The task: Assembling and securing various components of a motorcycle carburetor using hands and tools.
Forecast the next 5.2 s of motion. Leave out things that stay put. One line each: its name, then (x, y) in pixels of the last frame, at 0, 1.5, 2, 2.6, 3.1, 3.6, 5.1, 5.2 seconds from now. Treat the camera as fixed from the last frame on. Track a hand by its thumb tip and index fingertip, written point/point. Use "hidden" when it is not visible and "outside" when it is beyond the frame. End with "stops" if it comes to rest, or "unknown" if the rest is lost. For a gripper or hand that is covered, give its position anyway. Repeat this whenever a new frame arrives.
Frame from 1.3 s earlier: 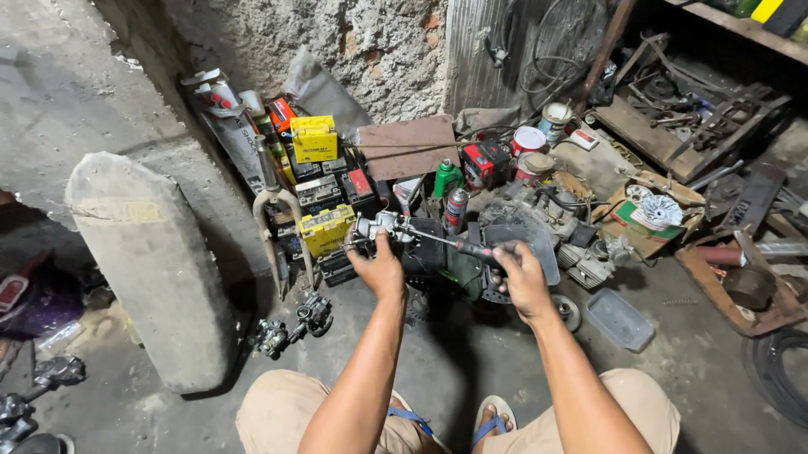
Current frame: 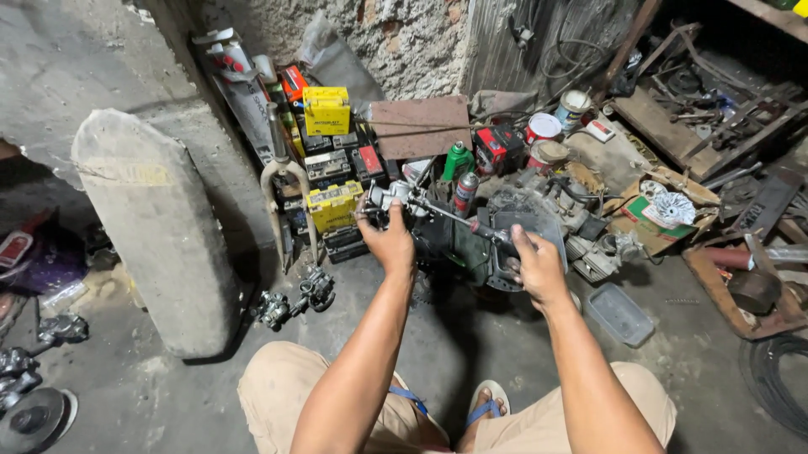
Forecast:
silver metal carburetor: (391, 198) (395, 200) (396, 201) (400, 201) (399, 201) (400, 203) (418, 171) (416, 170)
black and red handled screwdriver: (480, 230) (478, 231) (477, 231) (482, 231) (482, 231) (482, 234) (510, 198) (509, 196)
left hand: (397, 199)/(365, 192) (398, 200)/(367, 192) (397, 201)/(367, 195) (400, 201)/(370, 193) (400, 202)/(370, 194) (403, 203)/(373, 195) (421, 169)/(388, 166) (417, 168)/(387, 164)
right hand: (516, 230)/(507, 243) (518, 231)/(510, 244) (513, 236)/(509, 235) (521, 228)/(512, 243) (520, 232)/(513, 235) (518, 237)/(513, 243) (561, 195)/(552, 207) (548, 207)/(549, 198)

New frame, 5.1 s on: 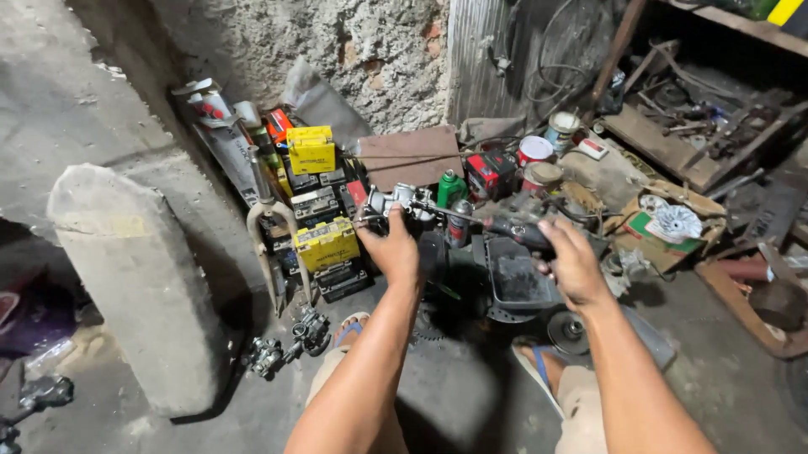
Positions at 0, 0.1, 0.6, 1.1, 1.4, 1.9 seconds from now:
right hand: (543, 216)/(536, 228) (531, 229)/(533, 220) (527, 229)/(525, 220) (541, 222)/(532, 233) (548, 217)/(540, 236) (548, 219)/(537, 238)

